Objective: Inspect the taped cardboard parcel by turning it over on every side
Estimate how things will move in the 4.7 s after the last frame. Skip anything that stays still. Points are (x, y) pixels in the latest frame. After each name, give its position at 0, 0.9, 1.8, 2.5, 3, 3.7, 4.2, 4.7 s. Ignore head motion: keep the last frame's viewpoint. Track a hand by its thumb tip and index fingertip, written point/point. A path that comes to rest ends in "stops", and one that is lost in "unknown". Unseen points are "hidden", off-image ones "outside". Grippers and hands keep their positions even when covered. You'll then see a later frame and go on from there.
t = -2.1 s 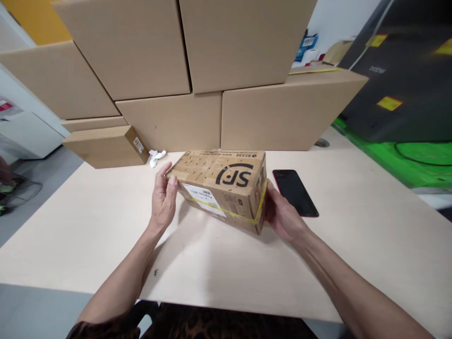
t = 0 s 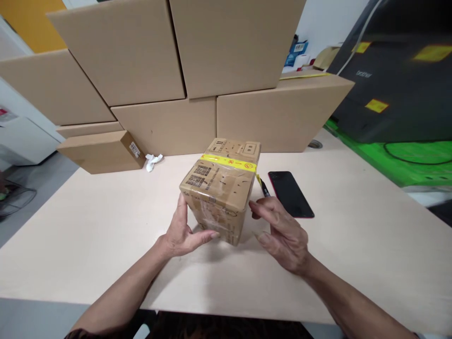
SF cardboard parcel with yellow tape: (222, 186) (253, 184) (217, 190) (227, 177) (233, 184) (227, 179) (218, 184) (228, 201)
left hand: (215, 235)/(193, 186) (226, 254)/(215, 205) (180, 191)/(196, 185) (170, 183)/(194, 186) (198, 199)/(190, 179) (198, 225)/(197, 196) (199, 225)/(172, 191) (186, 187)/(175, 171)
right hand: (256, 232)/(253, 202) (293, 200)/(274, 186) (269, 220)/(251, 189) (293, 181)/(283, 167) (285, 181)/(279, 169) (279, 173)/(266, 176) (268, 180)/(258, 177) (289, 175)/(276, 182)

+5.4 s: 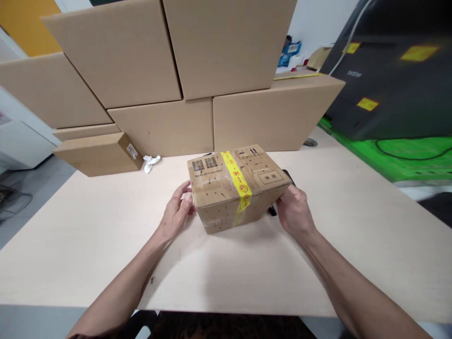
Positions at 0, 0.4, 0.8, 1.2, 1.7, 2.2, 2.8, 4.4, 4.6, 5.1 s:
SF cardboard parcel with yellow tape: (237, 186) (233, 187) (224, 187) (231, 187) (224, 172) (239, 185) (227, 182) (240, 195) (231, 196) (221, 202)
left hand: (193, 195)/(197, 188) (217, 223)/(203, 187) (201, 200)/(209, 195) (203, 197)/(184, 181) (198, 211)/(215, 201) (212, 243)/(210, 192) (198, 210)/(202, 180) (194, 209)/(188, 196) (200, 211)/(198, 181) (175, 187)/(198, 184)
right hand: (273, 180)/(263, 182) (262, 183)/(250, 184) (270, 178)/(253, 180) (285, 173)/(259, 173) (305, 183)/(264, 170) (305, 182)/(264, 167) (267, 195)/(248, 176) (289, 177)/(292, 157) (281, 178)/(269, 164) (262, 200)/(257, 165)

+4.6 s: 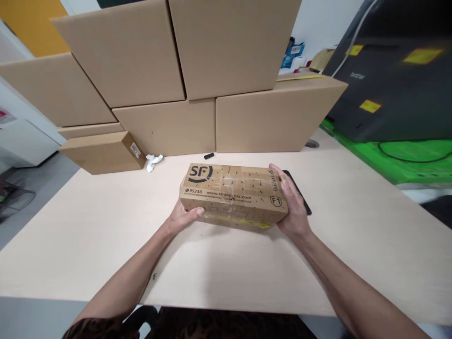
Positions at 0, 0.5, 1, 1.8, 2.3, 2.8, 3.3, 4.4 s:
SF cardboard parcel with yellow tape: (233, 195) (223, 201) (226, 188) (226, 187) (224, 183) (229, 172) (225, 176) (221, 180)
left hand: (202, 209)/(200, 180) (178, 185)/(200, 183) (171, 178)/(192, 171) (161, 180)/(184, 169) (176, 181)/(189, 192) (187, 190)/(194, 179) (188, 192)/(192, 172) unknown
right hand: (283, 178)/(270, 164) (263, 199)/(259, 165) (277, 170)/(242, 179) (262, 175)/(247, 185) (263, 172)/(257, 196) (274, 173)/(255, 178) (294, 168)/(266, 172) (294, 172)/(264, 170)

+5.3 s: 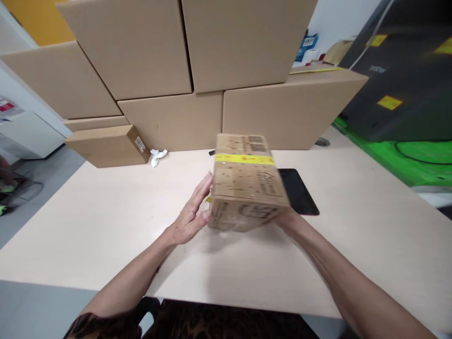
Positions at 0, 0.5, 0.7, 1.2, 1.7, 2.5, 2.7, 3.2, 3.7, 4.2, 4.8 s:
SF cardboard parcel with yellow tape: (247, 182) (258, 180) (256, 197) (241, 213) (237, 184) (239, 191) (238, 196) (237, 188) (232, 194) (227, 181) (231, 169)
left hand: (210, 215)/(216, 179) (218, 213)/(211, 177) (208, 197)/(203, 174) (196, 194)/(204, 177) (200, 199)/(198, 171) (195, 208)/(197, 173) (189, 184)/(197, 173) (190, 196)/(191, 170) (178, 175)/(188, 175) (185, 176)/(187, 173) (195, 206)/(190, 175)
right hand: (252, 199)/(249, 192) (282, 184)/(264, 182) unknown

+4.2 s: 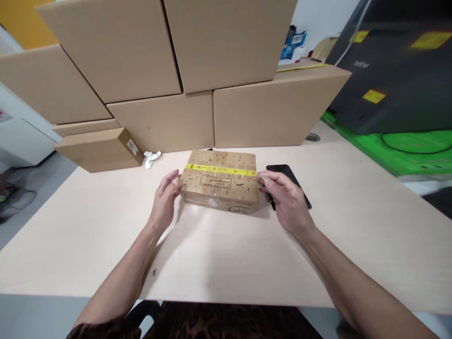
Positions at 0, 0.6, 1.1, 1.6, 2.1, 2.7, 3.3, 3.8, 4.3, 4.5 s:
SF cardboard parcel with yellow tape: (220, 180) (223, 168) (226, 170) (223, 193) (220, 179) (215, 187) (220, 180) (229, 179) (241, 194) (229, 195)
left hand: (178, 178)/(180, 174) (188, 207)/(182, 176) (180, 191)/(175, 171) (185, 180)/(181, 179) (196, 208)/(182, 190) (187, 218)/(178, 177) (192, 220)/(185, 180) (190, 185)/(189, 174) (191, 186)/(196, 175) (169, 177)/(196, 178)
right hand: (264, 178)/(260, 179) (276, 171)/(264, 169) (292, 164)/(266, 171) (276, 167)/(261, 173) (271, 177)/(260, 168) (267, 177)/(248, 174) (265, 177)/(256, 169) (272, 191)/(272, 166) (279, 200)/(310, 164) (259, 213)/(290, 178)

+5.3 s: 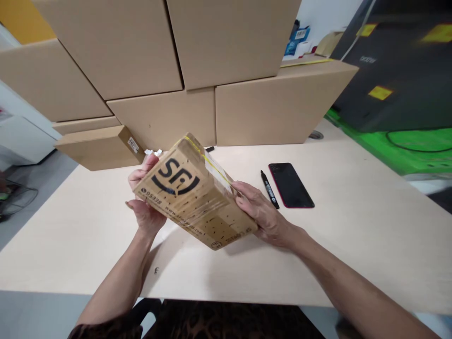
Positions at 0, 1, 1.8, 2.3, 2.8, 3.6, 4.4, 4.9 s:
SF cardboard parcel with yellow tape: (194, 193) (208, 173) (251, 173) (245, 160) (233, 177) (225, 189) (231, 185) (217, 177)
right hand: (240, 215)/(238, 203) (237, 209)/(235, 180) (307, 172)/(286, 159) (303, 169)/(293, 160) (265, 187)/(257, 166) (252, 204)/(252, 167) (251, 209)/(254, 167) (277, 172)/(276, 165)

